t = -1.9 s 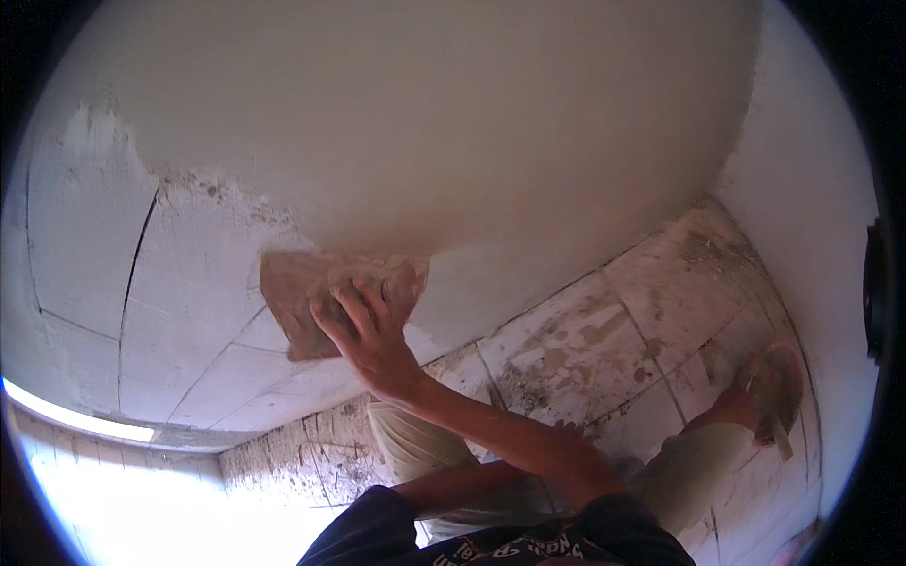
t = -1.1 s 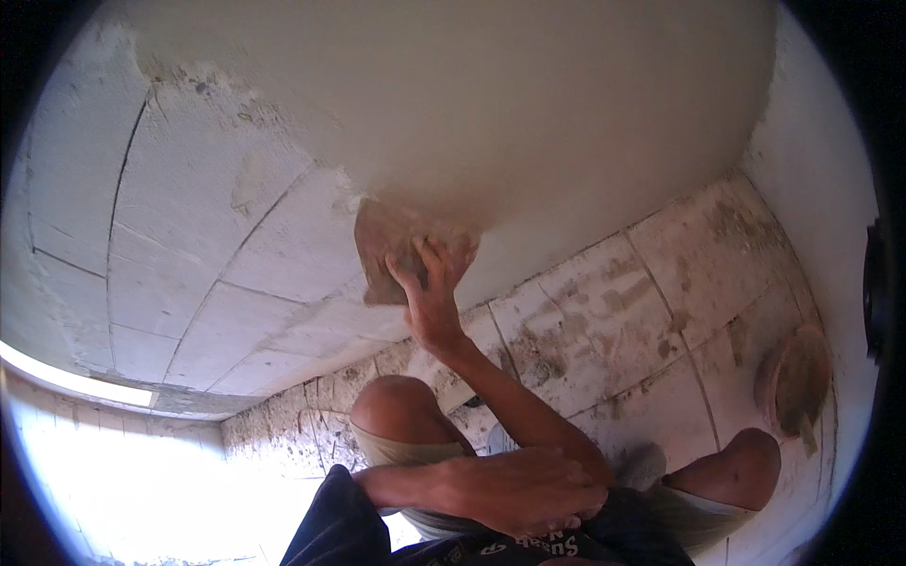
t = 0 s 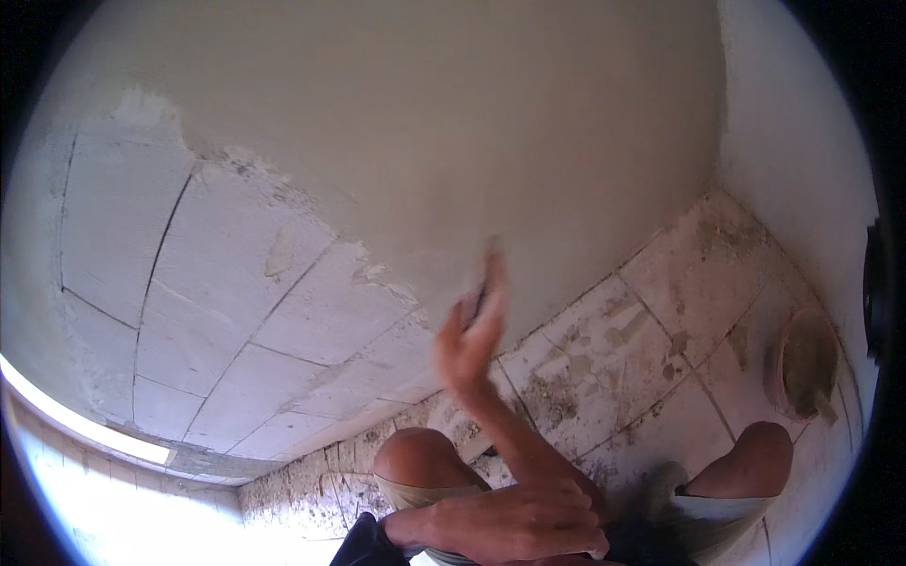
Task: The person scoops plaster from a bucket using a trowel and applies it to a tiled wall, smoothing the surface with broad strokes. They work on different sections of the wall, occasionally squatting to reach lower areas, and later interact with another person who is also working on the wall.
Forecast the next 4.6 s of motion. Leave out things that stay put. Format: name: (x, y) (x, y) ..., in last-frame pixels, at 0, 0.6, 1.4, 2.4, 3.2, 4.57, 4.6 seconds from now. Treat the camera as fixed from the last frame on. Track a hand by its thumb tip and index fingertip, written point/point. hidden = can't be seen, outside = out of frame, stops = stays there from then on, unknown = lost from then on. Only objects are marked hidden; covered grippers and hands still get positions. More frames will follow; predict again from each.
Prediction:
flat reddish plastering float: (484, 287) (292, 296) (569, 231) (415, 135) (368, 138) (573, 315) (580, 312)
left hand: outside/(602, 554) outside/(602, 550) outside/(607, 543) outside/(593, 544) outside/(595, 533) (590, 527)/(611, 508) (589, 528)/(610, 510)
right hand: (462, 297)/(482, 252) (326, 342)/(282, 296) (541, 247)/(568, 209) (414, 199)/(376, 189) (376, 216)/(358, 146) (561, 315)/(586, 301) (568, 312)/(592, 299)

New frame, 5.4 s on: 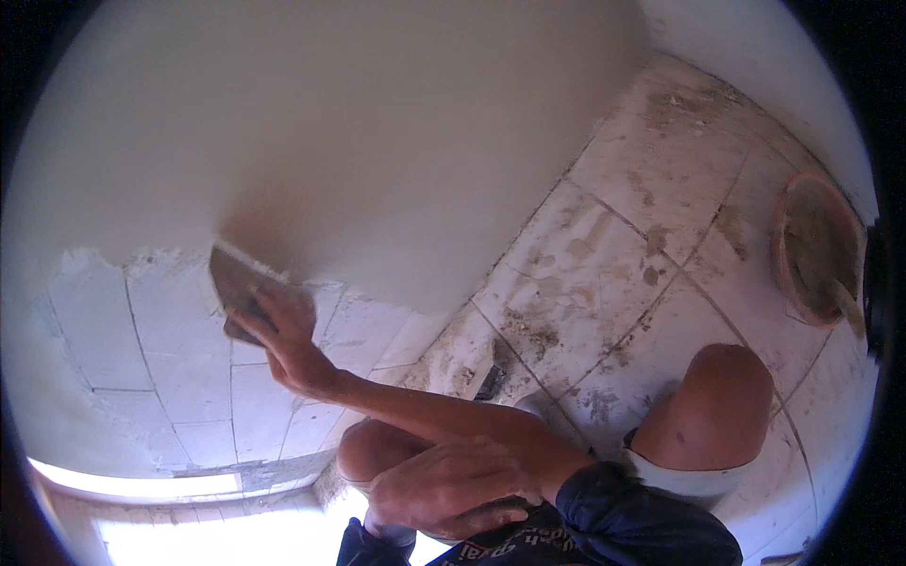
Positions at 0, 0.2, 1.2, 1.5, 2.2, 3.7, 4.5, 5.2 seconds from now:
flat reddish plastering float: (259, 297) (289, 356) (426, 270) (555, 222) (590, 219) (619, 213) (683, 194) (778, 154)
left hand: (507, 524)/(527, 489) (509, 522)/(524, 487) (529, 385)/(519, 359) (464, 265)/(439, 261) (556, 323)/(546, 309) (568, 194)/(575, 205) (634, 178)/(630, 186) (739, 120)/(724, 119)
right hand: (275, 341)/(241, 311) (288, 376)/(268, 339) (432, 275)/(445, 261) (567, 223)/(572, 209) (609, 224)/(619, 211) (608, 350)/(659, 323) (818, 232)/(804, 192) (804, 211)/(798, 186)

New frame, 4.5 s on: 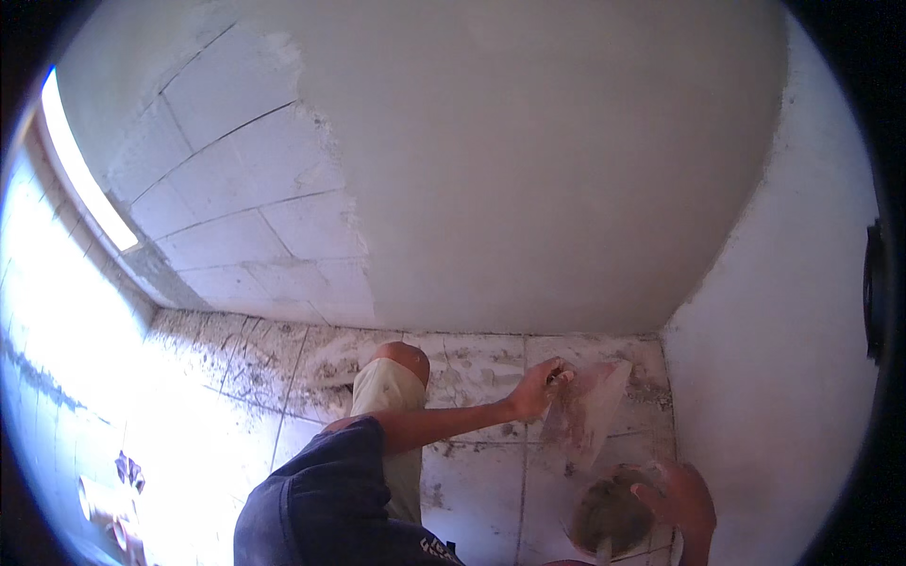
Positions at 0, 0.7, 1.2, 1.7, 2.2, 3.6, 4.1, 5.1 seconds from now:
flat reddish plastering float: (585, 408) (661, 446) (612, 438) (645, 450) (638, 444) (641, 445) (637, 463) (641, 492)
small pointed trowel with wooden handle: (604, 546) (604, 546) (604, 546) (607, 556) (634, 531) (633, 540) (666, 526) (648, 543)
left hand: (570, 374)/(564, 375) (656, 408)/(651, 400) (633, 413)/(631, 402) (642, 415)/(631, 416) (639, 403)/(628, 405) (647, 405)/(637, 403) (647, 415)/(637, 418) (654, 443)/(648, 448)
right hand: (634, 494)/(650, 473) (650, 493)/(664, 480) (644, 505)/(656, 490) (607, 540)/(619, 537) (632, 545)/(638, 542) (633, 562)/(642, 553) (653, 563)/(670, 546) (635, 549)/(660, 538)

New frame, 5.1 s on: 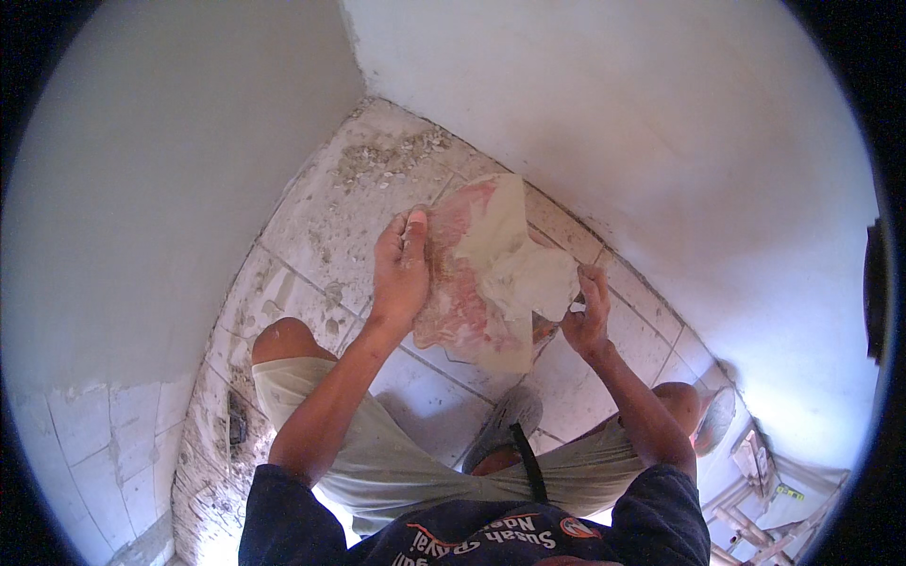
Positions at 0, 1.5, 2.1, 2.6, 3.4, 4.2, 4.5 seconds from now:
flat reddish plastering float: (474, 272) (481, 290) (416, 250) (446, 224) (416, 239) (465, 132) (472, 137)
left hand: (419, 215)/(428, 220) (430, 224)/(445, 238) (347, 216)/(361, 219) (389, 193)/(388, 178) (381, 223)/(372, 195) (277, 171)/(236, 152) unknown
right hand: (558, 299)/(570, 272) (557, 293)/(576, 267) (576, 317)/(585, 294) (471, 276)/(467, 228) (445, 276)/(448, 243) (486, 171)/(470, 160) (502, 165)/(478, 154)

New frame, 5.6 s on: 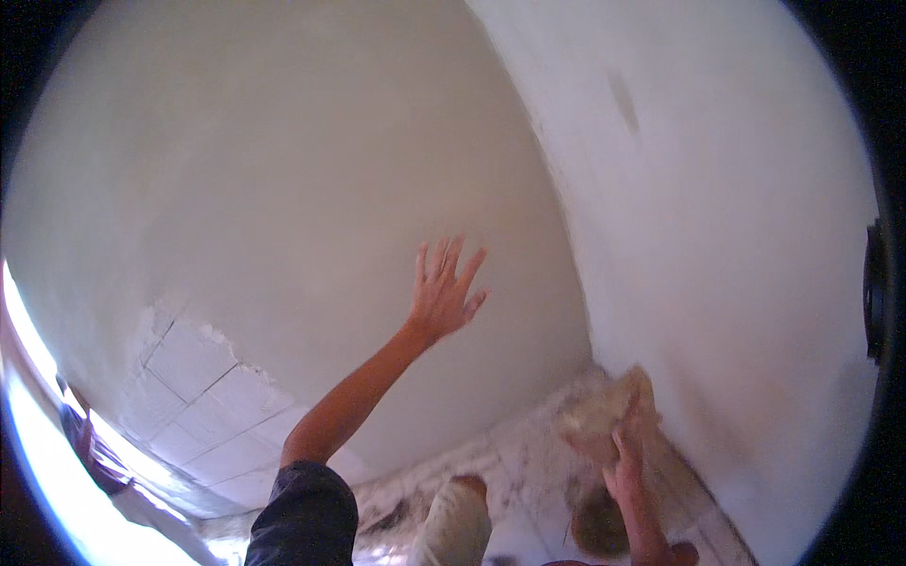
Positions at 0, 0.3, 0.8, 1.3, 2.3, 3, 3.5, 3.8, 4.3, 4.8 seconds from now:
flat reddish plastering float: (609, 417) (567, 379) (528, 282) (453, 125) (519, 231) (441, 89) (463, 97) (525, 171) (504, 183) (522, 199)
left hand: (478, 298)/(476, 257) (363, 508)/(356, 473) (265, 530)/(264, 519) (275, 475)/(277, 463) (280, 452)/(284, 440) (286, 444)/(292, 431) (281, 445)/(288, 431) (281, 443)/(289, 430) (265, 449)/(271, 437) (266, 442)/(273, 431)
right hand: (613, 438)/(611, 420) (564, 393)/(572, 388) (522, 293)/(525, 297) (431, 138)/(436, 151) (514, 234)/(512, 249) (430, 117)/(439, 108) (463, 142)/(481, 94) (507, 219)/(526, 167) (507, 225)/(523, 177) (517, 238)/(538, 196)

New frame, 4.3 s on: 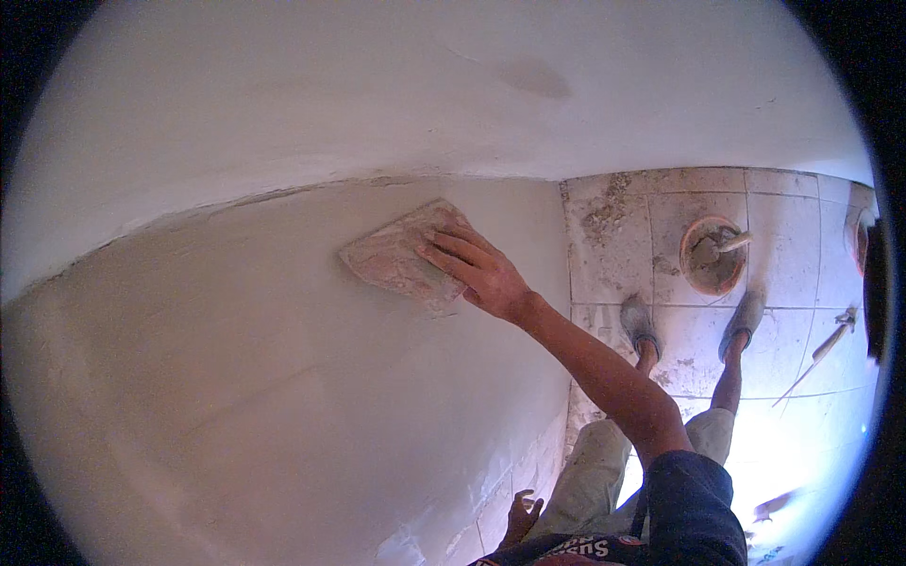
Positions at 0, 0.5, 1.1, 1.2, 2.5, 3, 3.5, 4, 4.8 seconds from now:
flat reddish plastering float: (411, 255) (431, 235) (546, 231) (543, 232) (349, 258) (516, 294) (451, 290) (446, 341) (530, 302)
right hand: (460, 269)/(420, 235) (470, 257)/(442, 220) (546, 241)/(541, 243) (541, 246)/(536, 249) (360, 306)/(359, 281) (521, 316)/(524, 311) (470, 331)/(466, 301) (464, 378)/(454, 348) (533, 295)/(540, 296)

